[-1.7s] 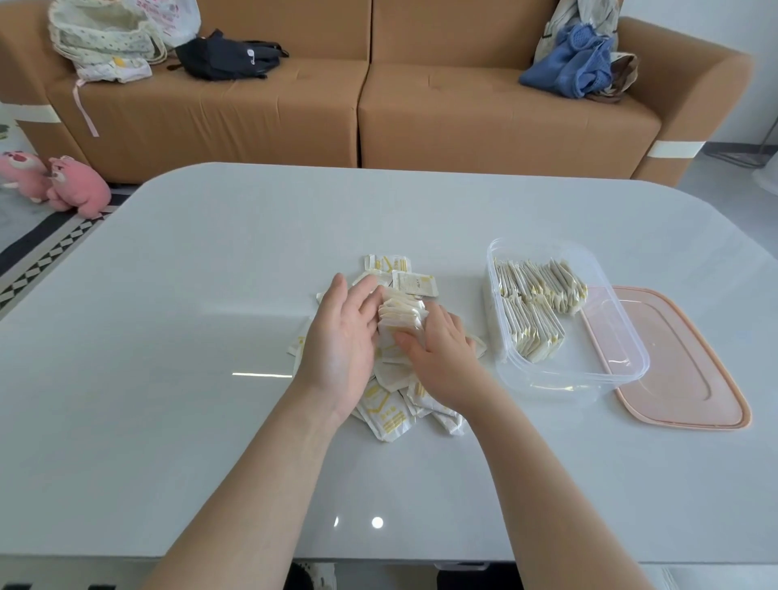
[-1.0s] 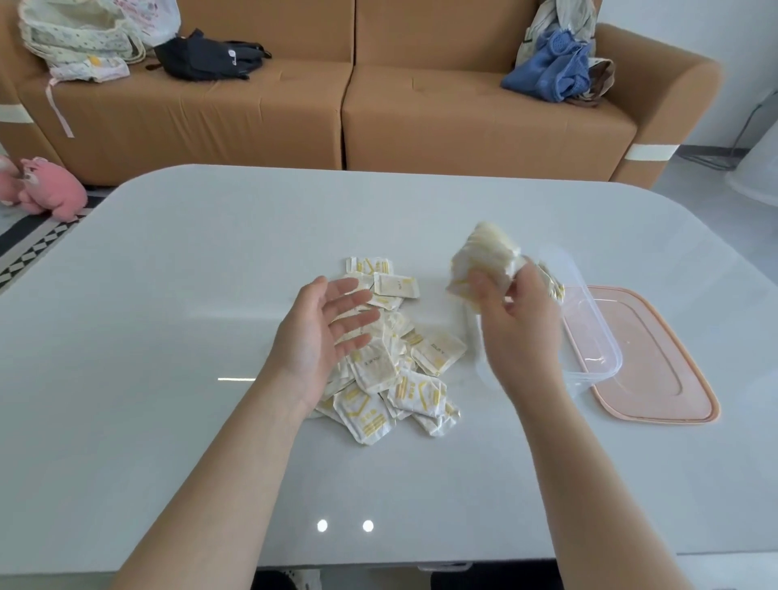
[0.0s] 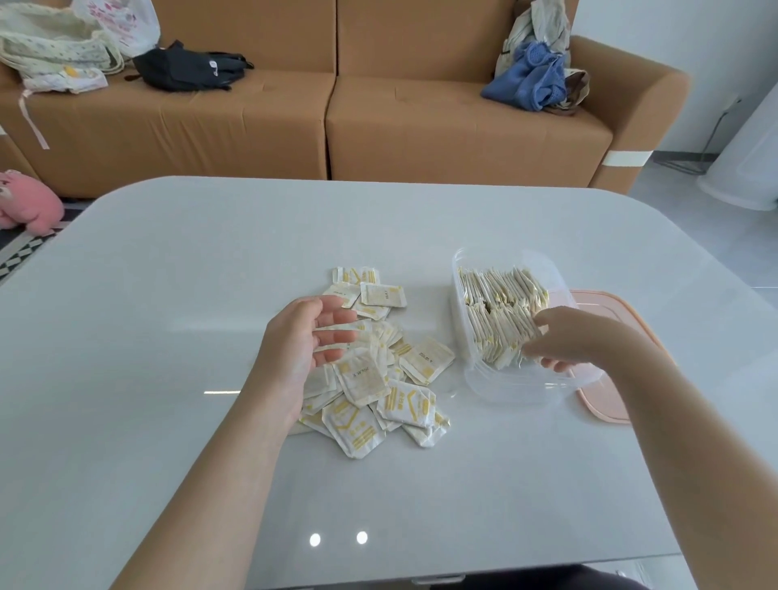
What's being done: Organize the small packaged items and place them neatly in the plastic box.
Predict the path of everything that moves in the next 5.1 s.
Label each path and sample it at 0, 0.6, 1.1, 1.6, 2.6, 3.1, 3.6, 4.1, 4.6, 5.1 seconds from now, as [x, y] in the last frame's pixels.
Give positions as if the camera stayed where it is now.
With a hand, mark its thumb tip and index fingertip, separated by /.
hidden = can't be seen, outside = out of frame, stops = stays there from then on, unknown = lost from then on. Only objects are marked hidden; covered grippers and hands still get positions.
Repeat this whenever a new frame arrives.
stack of white and yellow sachets: hidden hidden [353, 373] [359, 359] [350, 336] [352, 334] [358, 337] [371, 339] [363, 335] [360, 341]
left hand: [319, 308]/[345, 303] [322, 333]/[326, 326] [357, 428]/[313, 324] [325, 345]/[334, 336] [336, 329]/[319, 308] [350, 316]/[350, 302] [355, 329]/[347, 309] [376, 336]/[379, 319] [372, 335]/[364, 317] [342, 331]/[334, 317]
right hand: [522, 349]/[533, 335] [493, 326]/[512, 287] [359, 412]/[400, 321] [405, 351]/[384, 335] [393, 311]/[387, 291] [380, 307]/[377, 291] [377, 315]/[390, 298] [400, 291]/[411, 286] [392, 296]/[375, 310] [375, 333]/[362, 334]

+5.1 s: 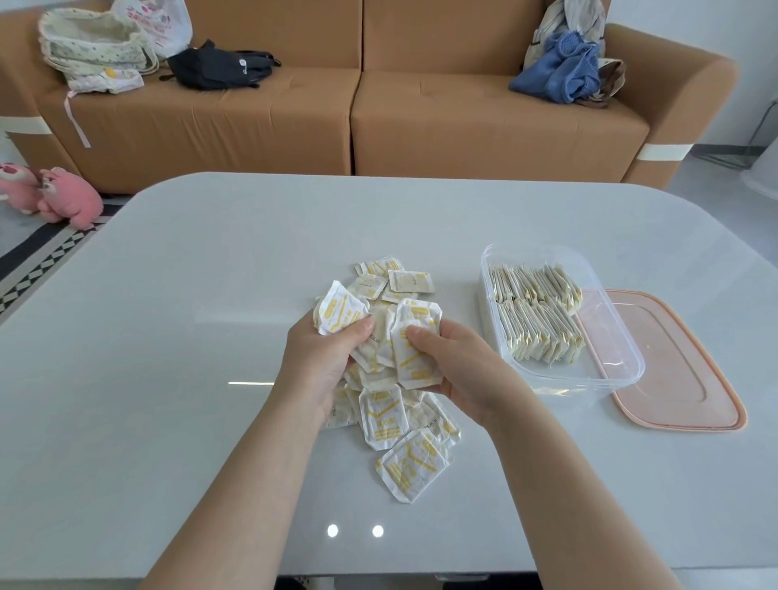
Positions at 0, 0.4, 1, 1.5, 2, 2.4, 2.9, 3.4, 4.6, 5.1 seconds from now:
stack of white and yellow sachets: [389, 336] [394, 324] [397, 320] [395, 330] [401, 334] [399, 334] [393, 335] [390, 327] [395, 328] [405, 334]
left hand: [371, 325]/[364, 311] [367, 329]/[366, 318] [366, 343]/[378, 330] [380, 323]/[385, 329] [373, 319]/[377, 327] [388, 335]/[371, 360] [375, 344]/[371, 350] [368, 328]/[360, 345] [379, 330]/[362, 362] [398, 350]/[382, 336]
right hand: [405, 329]/[391, 329] [420, 315]/[406, 311] [416, 311]/[398, 307] [409, 319]/[392, 315] [411, 322]/[389, 324] [411, 333]/[386, 329] [394, 352]/[387, 332] [400, 336]/[397, 328] [400, 327]/[391, 344] [404, 334]/[386, 354]

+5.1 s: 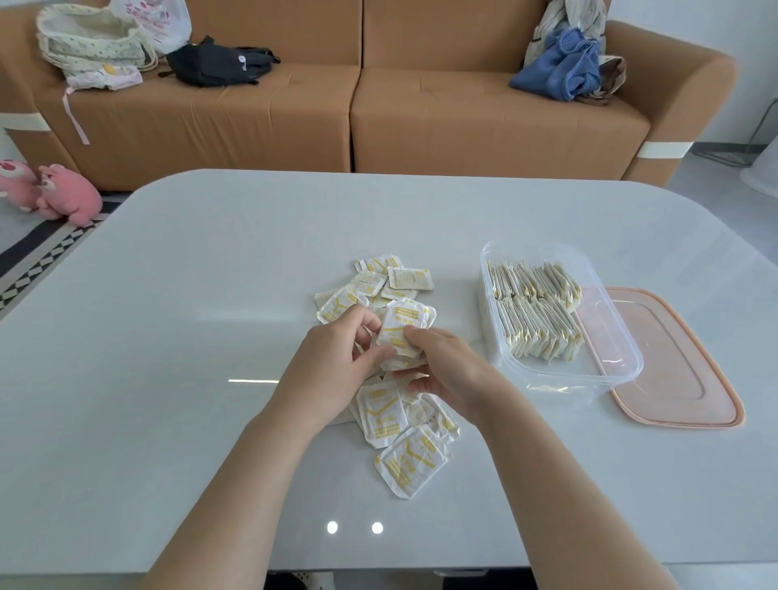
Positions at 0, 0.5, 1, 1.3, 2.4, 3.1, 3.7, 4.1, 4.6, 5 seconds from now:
stack of white and yellow sachets: [404, 331] [412, 323] [419, 324] [406, 334] [582, 295] [570, 322] [582, 329] hidden hidden hidden
stack of white and yellow sachets: hidden hidden hidden hidden hidden hidden [383, 366] [383, 366] [380, 351] [372, 327]
left hand: [397, 346]/[381, 333] [400, 348]/[395, 324] [400, 363]/[391, 353] [360, 349]/[376, 355] [367, 345]/[393, 352] [363, 343]/[387, 351] [387, 398]/[344, 324] [379, 429]/[347, 331] [365, 368]/[365, 344] [358, 328]/[360, 330]
right hand: [403, 331]/[385, 351] [410, 324]/[385, 336] [418, 320]/[402, 326] [403, 332]/[390, 338] [603, 298]/[603, 308] [598, 326]/[582, 321] [445, 366]/[450, 315] [415, 448]/[406, 334] [387, 393]/[398, 342] [390, 335]/[398, 325]

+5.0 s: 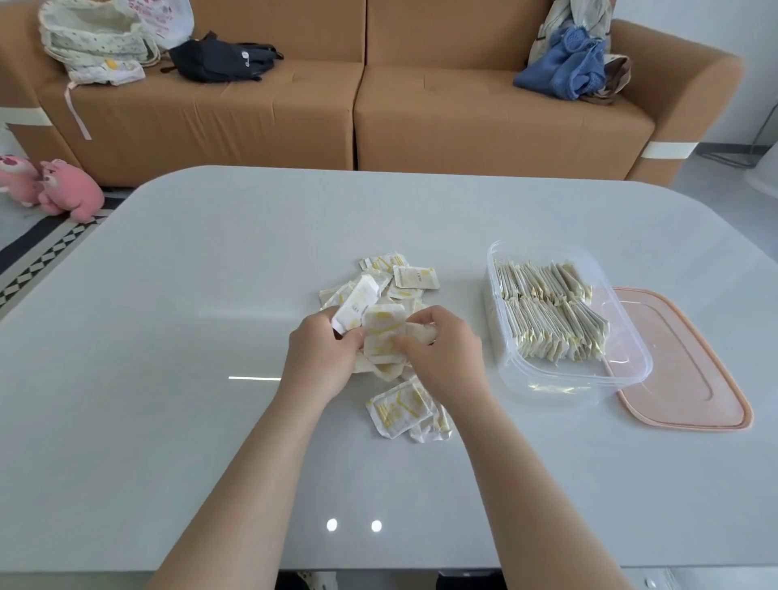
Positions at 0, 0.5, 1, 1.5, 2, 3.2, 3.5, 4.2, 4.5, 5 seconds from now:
stack of white and yellow sachets: [379, 326] [379, 306] [386, 299] [386, 299] [398, 298] [373, 319] [373, 328] [366, 329] [372, 337] [395, 327]
left hand: [365, 327]/[367, 329] [345, 317]/[351, 315] [364, 312]/[372, 297] [372, 315]/[382, 302] [390, 339]/[390, 344] [367, 330]/[380, 326] [374, 327]/[391, 330] [353, 310]/[369, 319] [365, 316]/[380, 328] [389, 321]/[403, 324]
right hand: [397, 334]/[405, 324] [407, 308]/[410, 306] [416, 302]/[410, 296] [417, 303]/[418, 300] [426, 291]/[427, 287] [393, 319]/[396, 314] [397, 323]/[397, 318] [401, 316]/[379, 307] [392, 323]/[381, 310] [410, 313]/[397, 338]

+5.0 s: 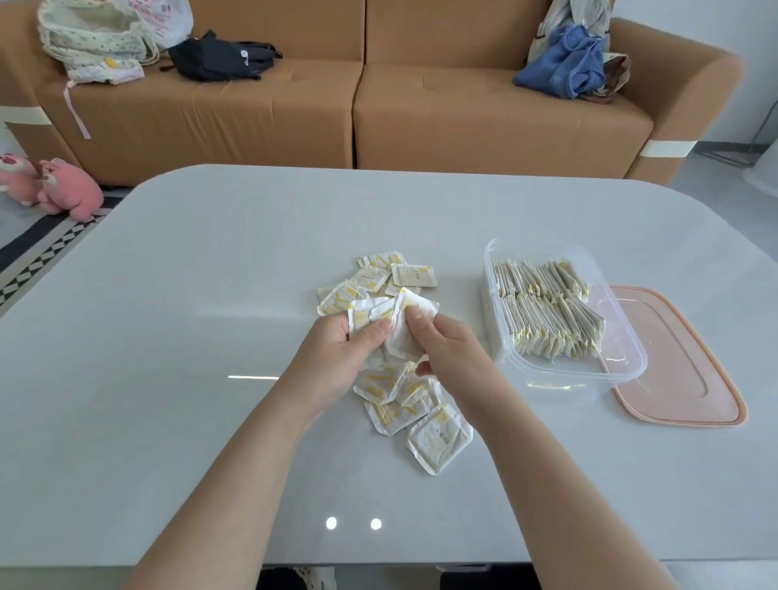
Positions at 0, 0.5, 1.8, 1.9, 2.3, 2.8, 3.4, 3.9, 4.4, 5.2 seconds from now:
stack of white and yellow sachets: [393, 324] [439, 329] [389, 325] [382, 325] [376, 319] [400, 313] [420, 331] [435, 329] [385, 320] [392, 320]
left hand: [386, 318]/[401, 321] [385, 324]/[385, 345] [357, 305]/[387, 293] [345, 305]/[372, 300] [331, 308]/[333, 308] [364, 313]/[363, 310] [384, 356]/[365, 299] [370, 322]/[368, 334] [353, 295]/[367, 297] [350, 302]/[369, 303]
right hand: [407, 310]/[394, 335] [447, 319]/[430, 325] [397, 323]/[379, 314] [392, 321]/[378, 313] [396, 316]/[385, 307] [411, 313]/[388, 304] [424, 327]/[414, 319] [437, 326]/[426, 314] [394, 327]/[374, 322] [410, 317]/[397, 309]

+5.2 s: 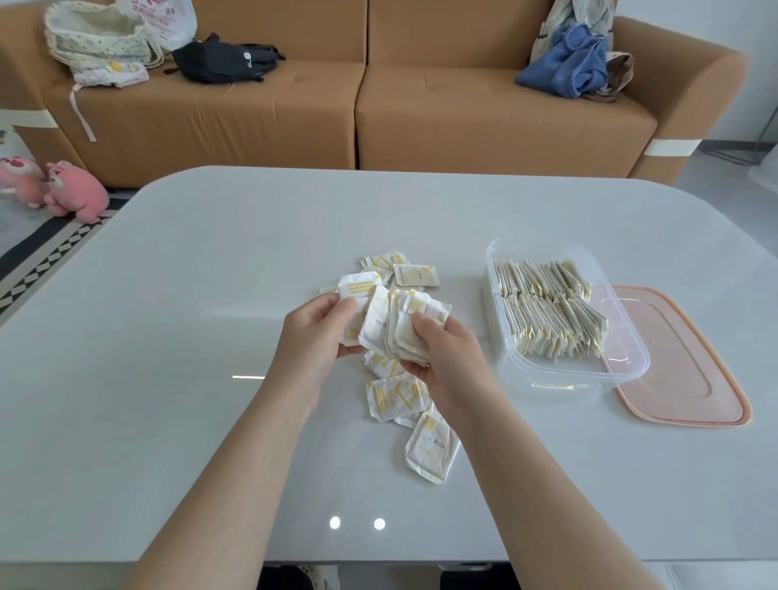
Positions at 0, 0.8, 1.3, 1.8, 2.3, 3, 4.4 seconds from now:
stack of white and yellow sachets: [394, 320] [391, 327] [391, 328] [392, 340] [455, 309] [532, 347] [531, 352]
left hand: [352, 303]/[371, 303] [359, 316]/[368, 335] [365, 322]/[357, 325] [363, 319]/[364, 350] [377, 322]/[382, 310] [385, 326]/[394, 312] [379, 319]/[396, 318]
right hand: [412, 317]/[399, 309] [406, 323]/[393, 316] [402, 325]/[387, 316] [400, 342]/[377, 335] [463, 303]/[458, 317] [540, 338]/[536, 340] [569, 322]/[569, 328]

